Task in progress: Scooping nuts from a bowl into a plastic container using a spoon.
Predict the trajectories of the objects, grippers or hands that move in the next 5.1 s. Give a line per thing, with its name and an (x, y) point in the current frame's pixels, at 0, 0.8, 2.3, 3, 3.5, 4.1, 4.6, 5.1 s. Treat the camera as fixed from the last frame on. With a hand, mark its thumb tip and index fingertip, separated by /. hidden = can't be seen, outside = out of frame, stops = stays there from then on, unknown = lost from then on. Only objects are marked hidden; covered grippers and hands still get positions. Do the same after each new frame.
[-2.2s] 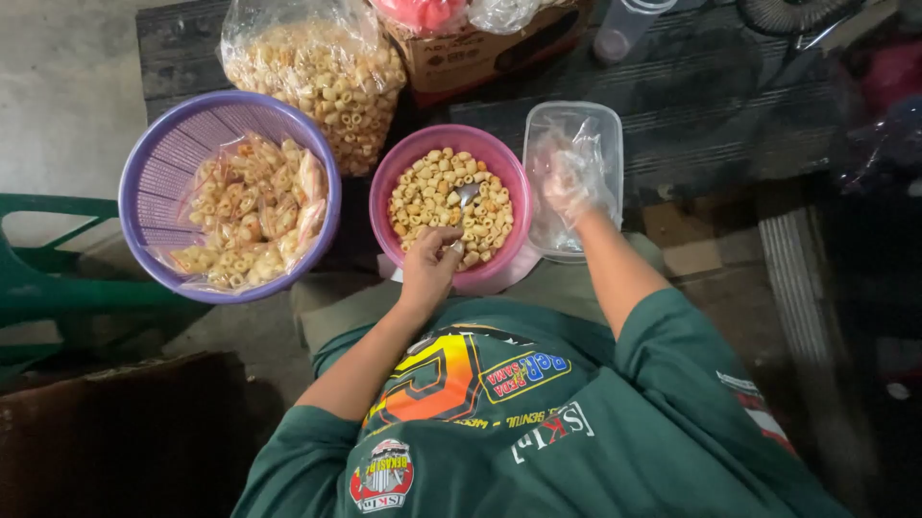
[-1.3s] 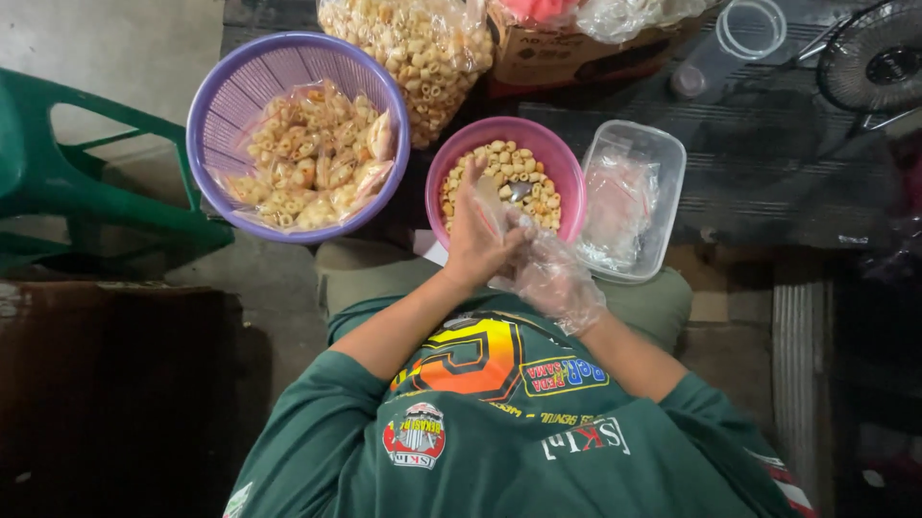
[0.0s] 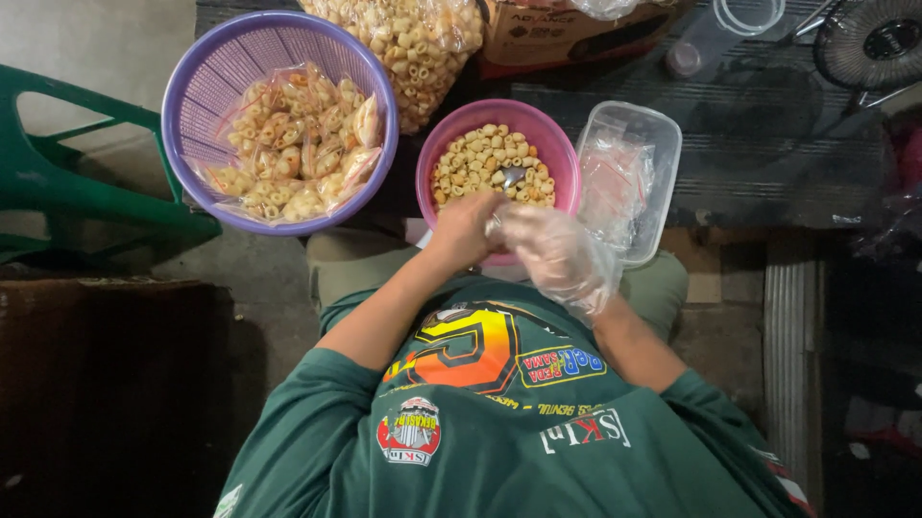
metal spoon: (507, 183) (533, 190) (563, 206) (558, 204) (530, 209) (549, 213) (560, 219) (567, 218)
small clear zip bag: (496, 224) (466, 198) (472, 200) (497, 205) (496, 201) (478, 190) stops
left hand: (507, 245)/(510, 200) (486, 205)/(464, 171) (486, 207)/(464, 171) (503, 217)/(497, 183) (501, 205)/(498, 178) (507, 206)/(482, 165) (494, 206)/(469, 164) (492, 214)/(474, 173)
right hand: (519, 246)/(495, 238) (533, 217)/(523, 211) (587, 195)/(589, 202) (587, 188)/(596, 182) (567, 214)/(547, 204) (575, 209)/(565, 213) (591, 210)/(585, 213) (609, 208)/(597, 216)

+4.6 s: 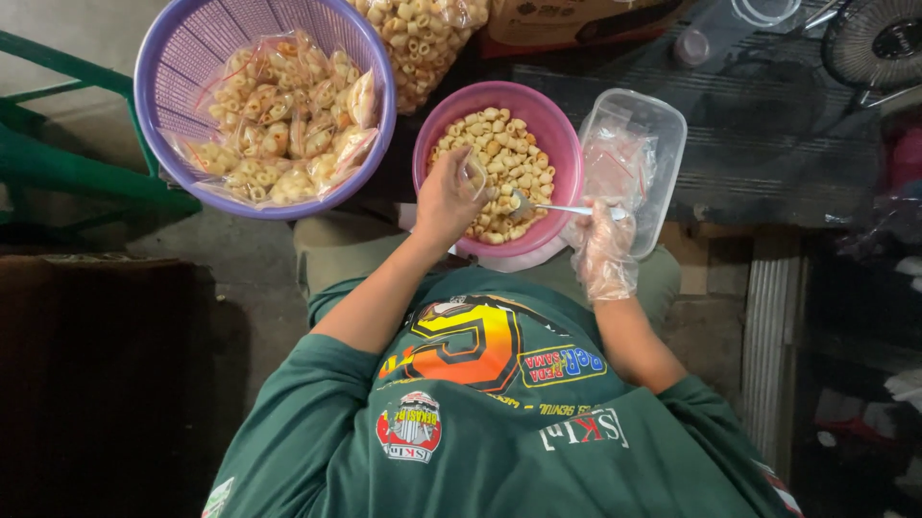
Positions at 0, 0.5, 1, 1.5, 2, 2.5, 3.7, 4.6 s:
metal spoon: (559, 209) (567, 208) (563, 200) (543, 209) (575, 198) (545, 211) (556, 216) (576, 205)
small clear zip bag: (473, 180) (476, 182) (490, 191) (475, 182) (477, 183) (494, 201) (464, 178) (487, 195)
left hand: (492, 193)/(467, 148) (489, 201)/(471, 157) (501, 210)/(488, 172) (495, 193)/(472, 155) (489, 198)/(472, 159) (502, 220)/(496, 175) (482, 180)/(458, 150) (498, 210)/(490, 168)
right hand: (591, 200)/(585, 203) (610, 200)/(598, 207) (607, 213)/(604, 212) (568, 206)/(553, 200) (637, 194)/(615, 199) (566, 216)/(565, 225) (576, 197)/(585, 211) (599, 209)/(631, 184)

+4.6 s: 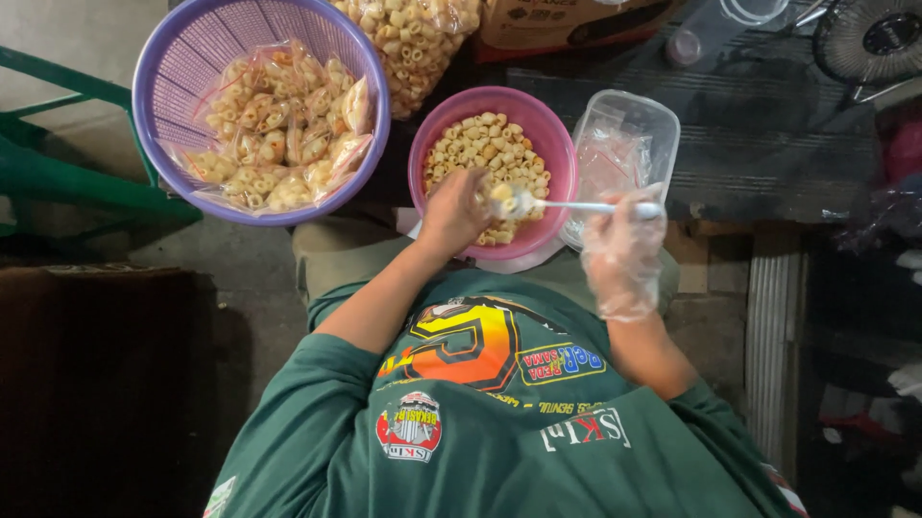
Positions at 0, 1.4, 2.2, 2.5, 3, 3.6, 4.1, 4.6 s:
metal spoon: (572, 206) (545, 217) (554, 212) (529, 220) (540, 207) (550, 211) (552, 211) (536, 215)
small clear zip bag: (484, 199) (462, 187) (491, 206) (490, 208) (465, 189) (459, 185) (493, 200) (489, 202)
left hand: (495, 213)/(487, 172) (481, 188)/(458, 153) (508, 221)/(494, 176) (509, 224)/(494, 174) (480, 185)/(462, 155) (478, 186)/(455, 151) (499, 217)/(493, 172) (506, 217)/(493, 168)
right hand: (595, 209)/(626, 184) (589, 202)/(572, 207) (582, 219)/(581, 223) (564, 232)/(562, 234) (554, 206)/(563, 209) (588, 201)/(575, 203) (589, 213)/(617, 195) (612, 219)/(617, 220)

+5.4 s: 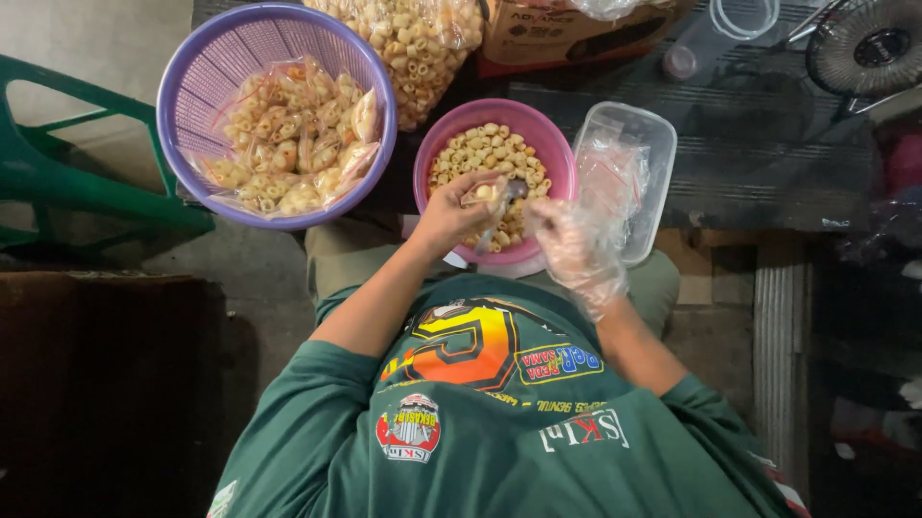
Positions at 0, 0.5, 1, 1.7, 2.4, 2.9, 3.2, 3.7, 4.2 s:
small clear zip bag: (484, 197) (502, 212) (499, 214) (506, 221) (506, 216) (508, 217) (510, 217) (488, 215) (289, 65)
left hand: (495, 211)/(493, 175) (515, 231)/(509, 186) (499, 231)/(502, 191) (504, 198)/(501, 198) (502, 193)/(495, 197) (507, 209)/(497, 207) (505, 218)/(497, 202) (462, 201)/(455, 197) (274, 67)/(278, 75)
right hand: (528, 233)/(521, 207) (514, 199)/(520, 196) (514, 216)/(509, 202) (515, 204)/(518, 201) (518, 196)/(520, 191) (512, 197)/(515, 190) (524, 199)/(525, 197) (532, 226)/(533, 225) (516, 234)/(516, 225)

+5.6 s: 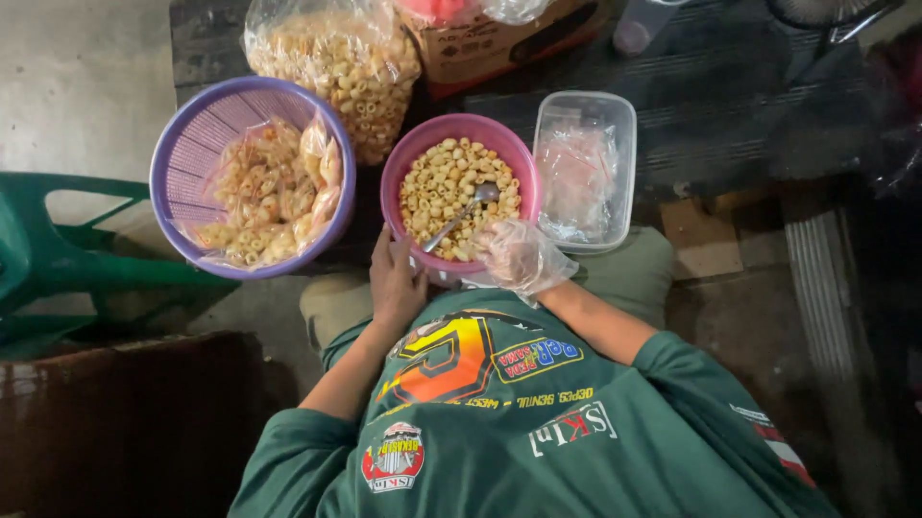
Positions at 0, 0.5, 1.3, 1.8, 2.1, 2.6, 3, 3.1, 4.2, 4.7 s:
small clear zip bag: hidden hidden hidden hidden hidden (593, 151) (494, 218) (489, 223) (479, 157) (488, 181)
left hand: (425, 267)/(409, 237) (418, 229)/(399, 199) (458, 228)/(438, 194) (493, 256)/(480, 246) (494, 255)/(480, 248) (488, 234)/(477, 209) (488, 223)/(483, 218) (486, 229)/(482, 226) (482, 192)/(473, 190) (483, 198)/(479, 188)
right hand: (502, 247)/(501, 237) (492, 227)/(492, 228) (589, 205)/(591, 193) (592, 185)/(597, 181) (579, 196)/(580, 197) (582, 173)/(588, 176) (501, 214)/(504, 211) (495, 220)/(497, 207) (469, 165)/(472, 173) (477, 184)/(478, 192)

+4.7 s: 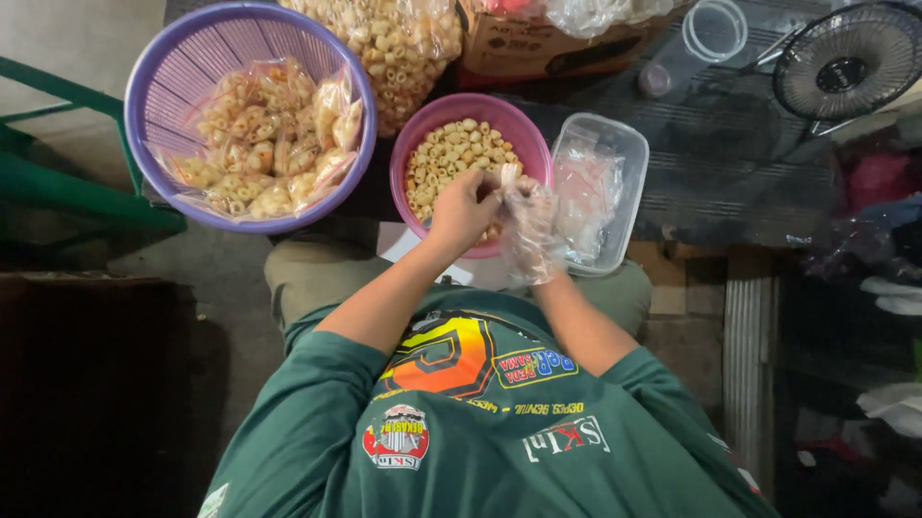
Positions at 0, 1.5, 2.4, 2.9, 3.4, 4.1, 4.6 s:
small clear zip bag: (506, 181) (489, 200) stops
left hand: (499, 197)/(495, 186) (479, 197)/(488, 199) (476, 199)/(485, 199) (481, 203)/(488, 203) (482, 202)/(488, 204) (480, 206)/(480, 205) (478, 201)/(479, 204)
right hand: (494, 182)/(493, 190) (494, 194)/(494, 198) (495, 198)/(497, 200) (497, 190)/(501, 202) (496, 192)/(501, 207) (483, 189)/(486, 191) (496, 187)/(503, 184)

